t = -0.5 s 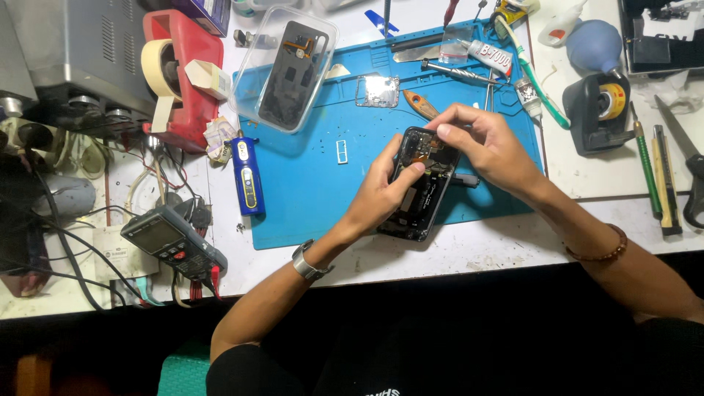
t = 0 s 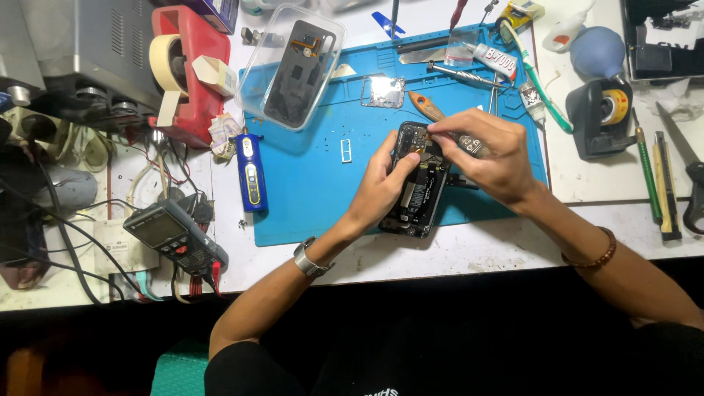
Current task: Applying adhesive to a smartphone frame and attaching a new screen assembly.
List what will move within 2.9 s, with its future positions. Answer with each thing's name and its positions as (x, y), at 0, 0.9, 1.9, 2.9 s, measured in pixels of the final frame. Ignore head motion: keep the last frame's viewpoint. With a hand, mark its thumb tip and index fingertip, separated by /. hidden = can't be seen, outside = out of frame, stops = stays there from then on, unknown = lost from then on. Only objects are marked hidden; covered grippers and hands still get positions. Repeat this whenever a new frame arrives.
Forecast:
left hand: (418, 160)/(429, 144) (417, 152)/(430, 142) (403, 142)/(426, 132) (403, 144)/(425, 133)
right hand: (437, 136)/(429, 132) (441, 130)/(432, 120) (453, 119)/(437, 105) (437, 134)/(432, 129)

